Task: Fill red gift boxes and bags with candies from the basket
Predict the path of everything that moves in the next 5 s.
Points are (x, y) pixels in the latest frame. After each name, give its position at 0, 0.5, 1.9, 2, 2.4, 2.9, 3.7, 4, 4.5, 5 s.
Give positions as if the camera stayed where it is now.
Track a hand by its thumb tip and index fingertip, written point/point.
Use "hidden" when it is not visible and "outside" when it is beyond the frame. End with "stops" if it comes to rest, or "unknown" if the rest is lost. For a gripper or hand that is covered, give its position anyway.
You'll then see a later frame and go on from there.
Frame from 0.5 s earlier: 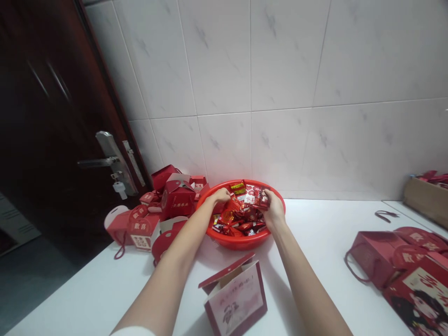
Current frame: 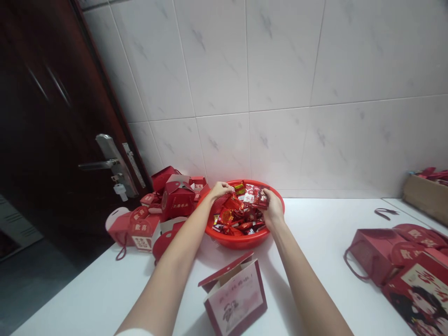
handful of red wrapped candies: (257, 197) (257, 198) (255, 195) (255, 195) (255, 196) (254, 197) (250, 197) (250, 197) (244, 194) (237, 191)
right hand: (263, 189)/(263, 191) (263, 189)/(264, 192) (261, 189)/(262, 192) (261, 188)/(262, 192) (261, 189)/(262, 191) (261, 189)/(262, 191) (257, 188)/(260, 192) (255, 188)/(258, 192) (249, 188)/(251, 190) (247, 197)/(250, 195)

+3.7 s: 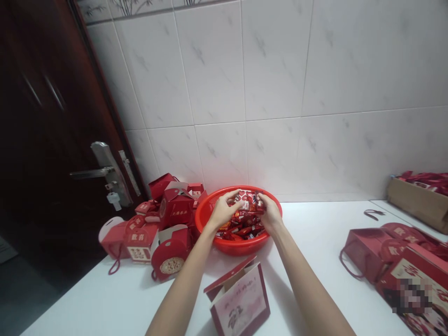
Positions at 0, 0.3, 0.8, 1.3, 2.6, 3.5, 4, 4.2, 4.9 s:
handful of red wrapped candies: (250, 202) (249, 202) (244, 199) (237, 197) (246, 193) (260, 198) stops
left hand: (243, 201)/(242, 190) (244, 202)/(243, 189) (242, 200)/(240, 187) (236, 195)/(233, 182) (240, 193)/(235, 181) (225, 241)/(228, 237) (223, 242)/(232, 233) (225, 239)/(232, 230) (230, 203)/(226, 196)
right hand: (257, 193)/(259, 197) (255, 193)/(257, 197) (249, 193)/(250, 195) (248, 202)/(249, 200) (247, 192)/(245, 191) (255, 195)/(260, 197) stops

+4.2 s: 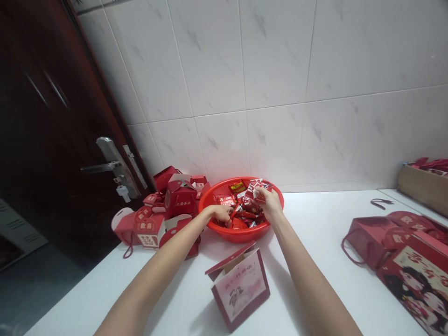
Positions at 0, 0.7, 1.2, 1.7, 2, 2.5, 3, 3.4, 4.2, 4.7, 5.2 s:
handful of red wrapped candies: (259, 189) (260, 188) (259, 188) (259, 188) (258, 187) (256, 188) (251, 188) (251, 199) (275, 226) (285, 231) (296, 225)
left hand: (227, 228)/(234, 220) (232, 193)/(228, 188) (236, 218)/(246, 222) (229, 219)/(239, 210) (232, 217)/(236, 216) (243, 191)/(242, 188) (238, 195)/(236, 191) (234, 214)/(235, 188) (229, 255)/(227, 271) (240, 252)/(236, 266) (255, 261)/(250, 265)
right hand: (254, 186)/(259, 188) (254, 186)/(259, 188) (254, 186)/(259, 188) (254, 186)/(259, 188) (254, 186)/(259, 189) (252, 188)/(255, 186) (245, 189)/(244, 184) (242, 202)/(240, 192) (257, 246)/(252, 221) (272, 250)/(263, 231) (281, 242)/(272, 222)

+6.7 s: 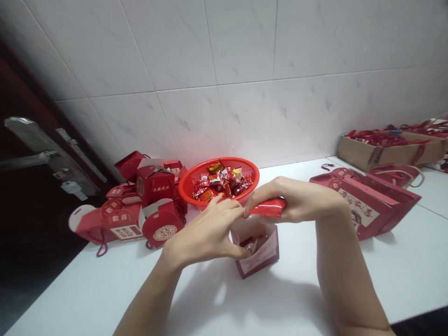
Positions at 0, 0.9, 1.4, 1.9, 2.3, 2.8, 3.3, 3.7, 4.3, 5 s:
red gift bag with pink picture panel: (256, 248) (258, 251) (257, 252) (252, 248) (248, 244) (258, 245) (260, 253) (265, 272) (273, 285) (313, 255)
handful of red wrapped candies: (267, 208) (257, 227) (257, 241) hidden hidden hidden hidden hidden hidden hidden
left hand: (248, 251)/(252, 226) (246, 248)/(245, 234) (243, 248)/(246, 238) (239, 235)/(249, 228) (238, 219)/(244, 221) (247, 219)/(248, 194) (241, 220)/(237, 202) (243, 226)/(237, 215) stops
right hand: (262, 222)/(244, 221) (253, 237)/(247, 232) (262, 228)/(252, 239) (254, 217)/(246, 223) (251, 213)/(245, 189) (260, 212)/(262, 213) (264, 218)/(259, 203) (264, 223)/(259, 210) (263, 220)/(258, 213) (301, 204)/(296, 207)

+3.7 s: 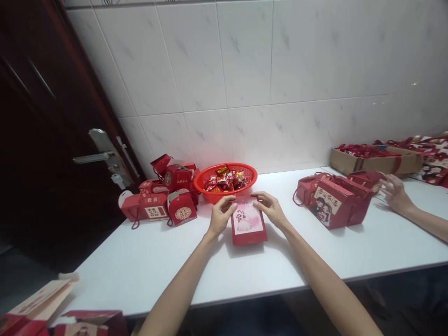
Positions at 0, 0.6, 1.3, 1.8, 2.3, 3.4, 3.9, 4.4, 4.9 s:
red gift bag with pink picture panel: (248, 220) (249, 221) (269, 202) (309, 203) (319, 189) stops
small red gift box with cord handles: (178, 177) (178, 177) (178, 177) (178, 177) (178, 177) (178, 177) (178, 177) (177, 177) (237, 200)
left hand: (239, 205)/(236, 199) (240, 205)/(235, 196) (239, 206)/(234, 198) (251, 221)/(253, 214) (250, 221)/(254, 215) (244, 221)/(249, 213) (181, 181)/(184, 177) (179, 170)/(175, 167) (237, 197)/(233, 187)
right hand: (253, 202)/(251, 196) (252, 200)/(250, 197) (279, 190)/(278, 193) (317, 194)/(321, 186) (289, 215)/(287, 206) (299, 190)/(303, 183) (300, 193)/(302, 188) (287, 196)/(287, 190) (267, 195)/(265, 190)

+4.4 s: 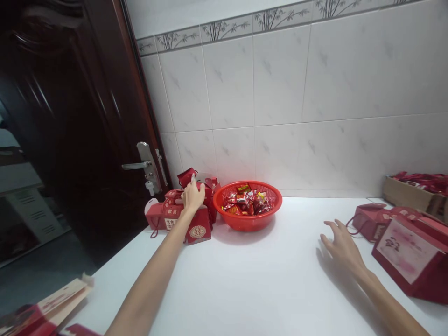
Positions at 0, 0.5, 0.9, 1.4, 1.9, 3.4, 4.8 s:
small red gift box with cord handles: (199, 191) (259, 232) (269, 250) (263, 246) (268, 242) (262, 247) (262, 247)
left hand: (202, 184)/(199, 181) (258, 229)/(254, 215) (270, 255)/(267, 228) (267, 249)/(262, 237) (249, 243)/(250, 219) (248, 227)/(254, 229) (237, 229)/(241, 218)
right hand: (323, 232)/(322, 223) (297, 230)/(294, 222) (280, 251)/(280, 230) (275, 267)/(268, 238) (275, 263)/(281, 215) (271, 262)/(272, 225) (271, 266)/(273, 225)

